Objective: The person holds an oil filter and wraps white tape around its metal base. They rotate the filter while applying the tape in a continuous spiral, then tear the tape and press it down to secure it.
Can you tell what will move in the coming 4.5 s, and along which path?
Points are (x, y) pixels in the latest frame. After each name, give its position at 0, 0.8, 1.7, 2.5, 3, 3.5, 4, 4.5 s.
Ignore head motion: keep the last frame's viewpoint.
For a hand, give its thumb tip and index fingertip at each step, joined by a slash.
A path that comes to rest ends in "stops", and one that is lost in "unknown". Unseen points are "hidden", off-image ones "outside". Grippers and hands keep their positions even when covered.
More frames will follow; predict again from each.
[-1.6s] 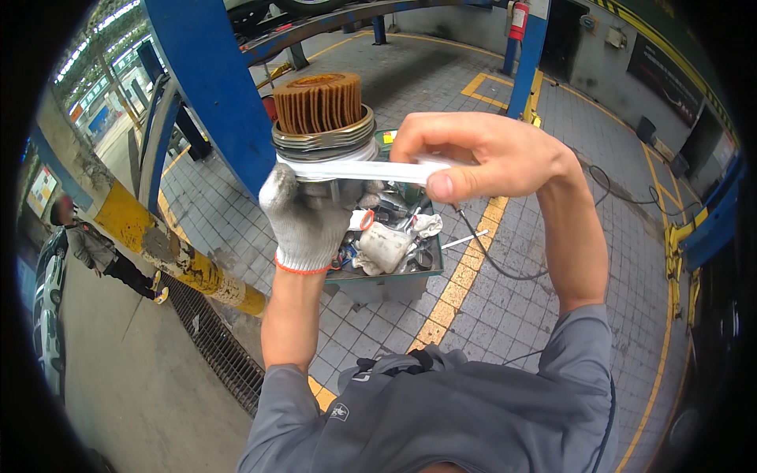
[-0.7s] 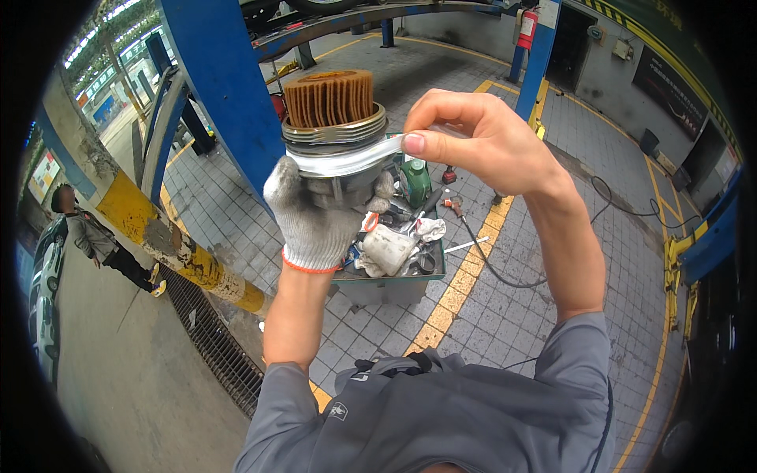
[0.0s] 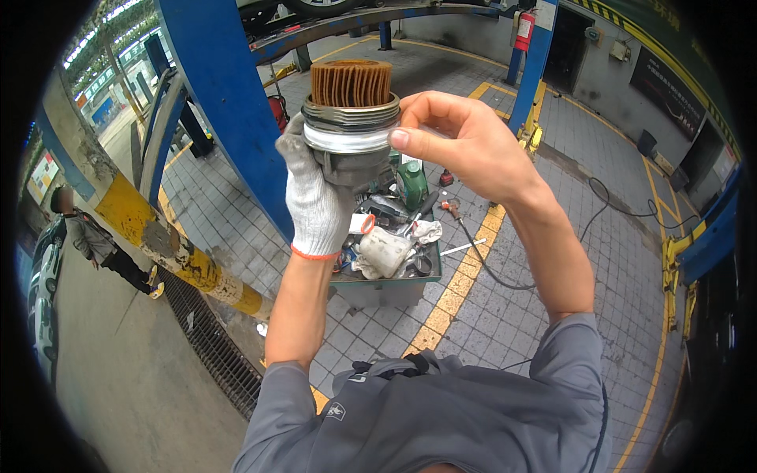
oil filter with metal base: (351, 125) (340, 135) (336, 137) (335, 139) (345, 134) (347, 134) (338, 138) (342, 145)
roll of white tape: (433, 132) (430, 142) (439, 157) (433, 139) (433, 139) (421, 149) (432, 146) (428, 140)
left hand: (267, 140)/(326, 104) (314, 148)/(342, 122) (283, 150)/(338, 121) (267, 153)/(342, 117) (263, 153)/(344, 117) (364, 153)/(333, 125) (329, 162)/(344, 125) (290, 162)/(347, 128)
right hand: (389, 138)/(404, 141) (398, 157)/(402, 146) (408, 173)/(400, 165) (395, 151)/(402, 155) (392, 153)/(403, 158) (380, 159)/(392, 154) (397, 162)/(407, 155) (391, 153)/(399, 149)

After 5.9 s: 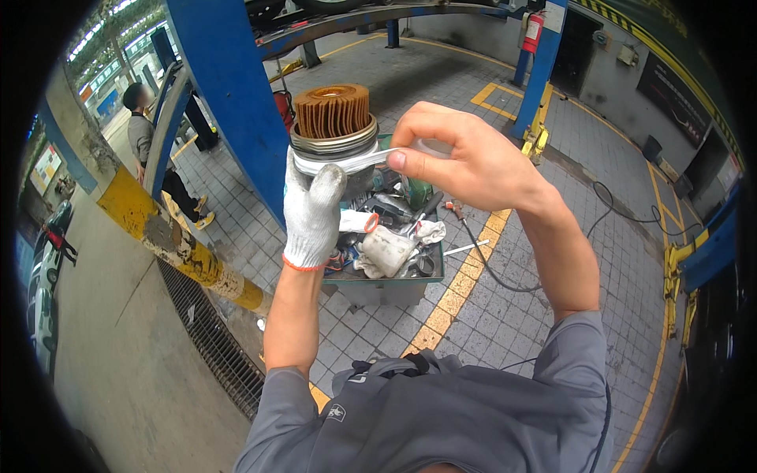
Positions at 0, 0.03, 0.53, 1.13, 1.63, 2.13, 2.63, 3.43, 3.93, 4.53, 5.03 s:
roll of white tape: (432, 147) (431, 147) (424, 145) (417, 150) (430, 178) (428, 149) (425, 151) (422, 162) (426, 146) (424, 146) (411, 152)
left hand: (332, 162)/(323, 125) (332, 163)/(325, 126) (289, 175)/(355, 137) (339, 157)/(321, 129) (335, 164)/(308, 126) (314, 166)/(326, 129) (282, 170)/(346, 132) (345, 172)/(331, 134) (311, 177)/(350, 135) (277, 174)/(345, 128) (332, 159)/(341, 136)
right hand: (392, 166)/(398, 159) (391, 162)/(400, 157) (385, 166)/(397, 154) (373, 165)/(398, 147) (388, 191)/(399, 184) (387, 165)/(395, 162) (385, 169)/(397, 168) (389, 179)/(390, 165) (392, 167)/(398, 145) (383, 162)/(392, 145) (370, 163)/(391, 140)

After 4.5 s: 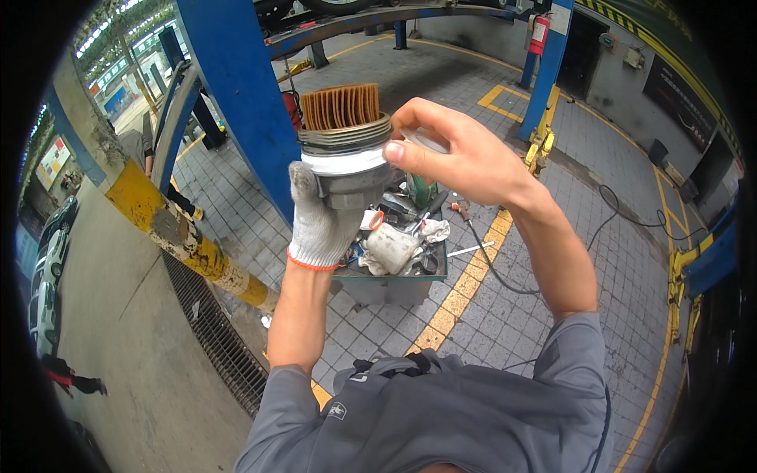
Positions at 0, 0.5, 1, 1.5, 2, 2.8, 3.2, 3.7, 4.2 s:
oil filter with metal base: (347, 143) (346, 139) (329, 140) (323, 139) (330, 149) (345, 138) (330, 144) (326, 149) (321, 154)
roll of white tape: (426, 141) (413, 148) (417, 153) (422, 147) (416, 138) (412, 144) (414, 153) (423, 164) (423, 154)
left hand: (283, 165)/(350, 124) (337, 153)/(347, 131) (313, 155)/(338, 130) (309, 160)/(335, 132) (267, 171)/(341, 134) (341, 151)/(326, 127) (316, 160)/(321, 127) (303, 167)/(325, 135) (283, 172)/(322, 136)
right hand: (385, 154)/(395, 140) (374, 156)/(395, 135) (393, 171)/(391, 142) (387, 160)/(398, 149) (373, 161)/(388, 148) (366, 160)/(396, 146) (385, 171)/(393, 150) (391, 185)/(398, 171) (385, 172)/(399, 178)

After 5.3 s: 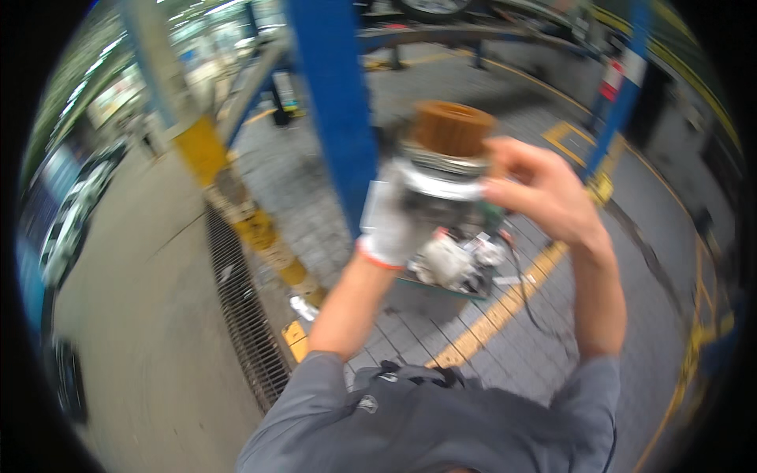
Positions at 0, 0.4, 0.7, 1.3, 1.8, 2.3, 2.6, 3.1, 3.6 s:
oil filter with metal base: (446, 164) (457, 145) (433, 153) (429, 153) (434, 160) (436, 148) (430, 148) (425, 150) (423, 149)
roll of white tape: (516, 180) (514, 170) (493, 181) (511, 169) (507, 173) (498, 172) (501, 180) (513, 175) (518, 172)
left hand: (373, 156)/(452, 148) (441, 163)/(422, 130) (441, 170)/(417, 134) (405, 160)/(430, 138) (377, 162)/(451, 151) (445, 167)/(418, 135) (438, 170)/(414, 134) (416, 164)/(422, 135) (410, 164)/(429, 140)
right hand: (483, 195)/(499, 191) (481, 176)/(498, 177) (467, 191)/(477, 181) (484, 174)/(490, 171) (469, 179)/(485, 181) (462, 175)/(480, 168) (469, 190)/(476, 173) (484, 180)/(489, 176) (485, 174)/(491, 175)

